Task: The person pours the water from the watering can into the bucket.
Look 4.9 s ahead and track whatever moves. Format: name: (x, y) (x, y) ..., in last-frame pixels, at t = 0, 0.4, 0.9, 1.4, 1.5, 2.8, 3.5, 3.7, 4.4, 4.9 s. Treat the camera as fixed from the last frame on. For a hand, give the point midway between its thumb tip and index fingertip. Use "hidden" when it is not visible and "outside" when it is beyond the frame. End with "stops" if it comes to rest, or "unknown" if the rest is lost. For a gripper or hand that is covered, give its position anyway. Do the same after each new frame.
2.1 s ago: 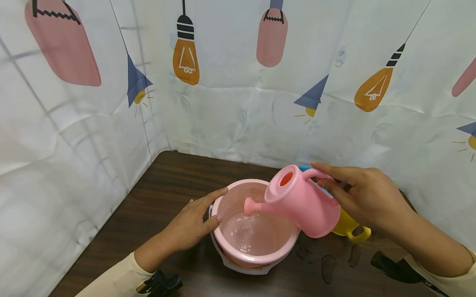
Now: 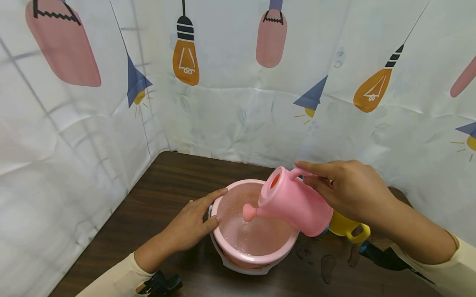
pink watering can: (297, 202) (296, 202) (295, 203) (293, 203) (293, 203) (296, 202) (308, 205) (311, 206) (322, 213) (343, 210)
right hand: (296, 175) (294, 176) (290, 177) (287, 177) (286, 177) (293, 177) (321, 185) (330, 191) (353, 210) (373, 220)

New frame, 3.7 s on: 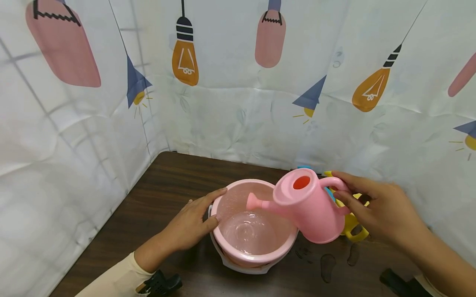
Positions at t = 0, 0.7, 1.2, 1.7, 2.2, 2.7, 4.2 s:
pink watering can: (310, 205) (321, 212) (342, 209) (369, 203) (389, 202) (404, 202) (390, 208)
right hand: (329, 190) (352, 209) (372, 219) (399, 220) (419, 218) (433, 219) (407, 227)

